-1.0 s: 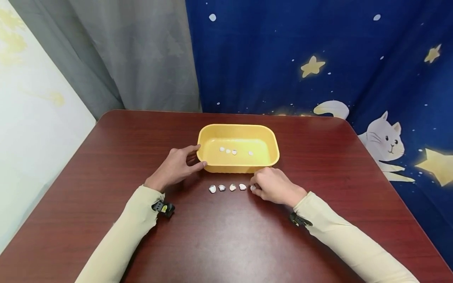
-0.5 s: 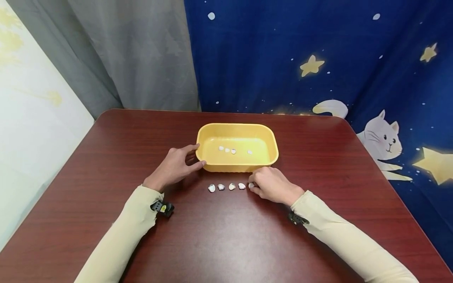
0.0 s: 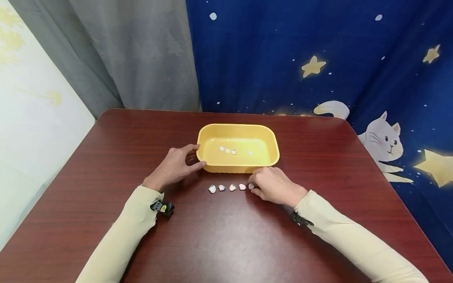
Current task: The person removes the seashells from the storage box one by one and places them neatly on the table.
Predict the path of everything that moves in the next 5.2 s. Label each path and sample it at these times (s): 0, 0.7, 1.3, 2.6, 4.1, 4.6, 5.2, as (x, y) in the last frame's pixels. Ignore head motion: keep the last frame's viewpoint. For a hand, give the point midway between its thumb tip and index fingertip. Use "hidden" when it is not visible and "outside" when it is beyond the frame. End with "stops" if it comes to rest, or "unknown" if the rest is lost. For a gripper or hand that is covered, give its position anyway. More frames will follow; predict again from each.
small purplish seashell: (222, 149) (222, 149) (222, 149) hidden (221, 139) (227, 145) (237, 161)
right hand: (249, 189) (239, 162) (225, 146) (218, 149) (216, 140) (221, 148) (231, 166)

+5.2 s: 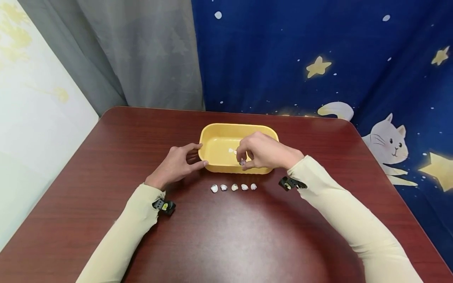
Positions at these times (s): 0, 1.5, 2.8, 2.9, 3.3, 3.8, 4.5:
small purplish seashell: (243, 162) (216, 198) stops
right hand: (237, 168) (214, 202) (214, 192) (215, 188) (222, 166) (227, 146) (228, 151)

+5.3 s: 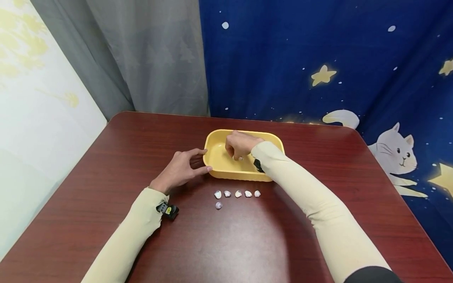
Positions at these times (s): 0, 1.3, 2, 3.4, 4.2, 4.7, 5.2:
small white seashell: hidden (239, 154) (232, 188) (229, 202) stops
right hand: (232, 157) (233, 159) (228, 193) (224, 203) (236, 167) (240, 155) (237, 157)

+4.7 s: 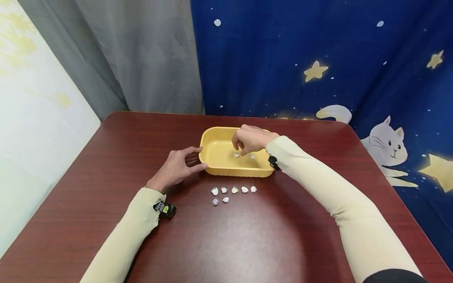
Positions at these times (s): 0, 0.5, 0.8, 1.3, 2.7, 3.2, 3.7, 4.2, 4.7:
small white seashell: (236, 155) (236, 155) (236, 155) (237, 155) (247, 167) (241, 190) (238, 198) stops
right hand: (235, 153) (232, 155) (234, 156) (235, 155) (244, 169) (239, 192) (236, 200) stops

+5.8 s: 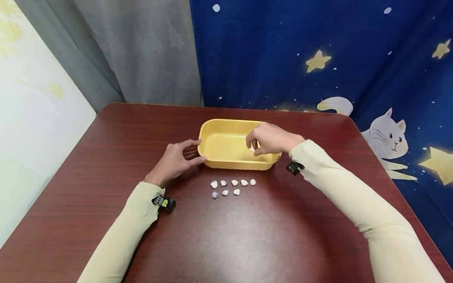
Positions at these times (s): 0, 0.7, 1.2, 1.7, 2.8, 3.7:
small white seashell: (252, 149) (252, 149) (252, 149) hidden (248, 140) (246, 156)
right hand: (248, 153) (246, 145) (248, 148) (250, 148) (245, 142) (243, 158)

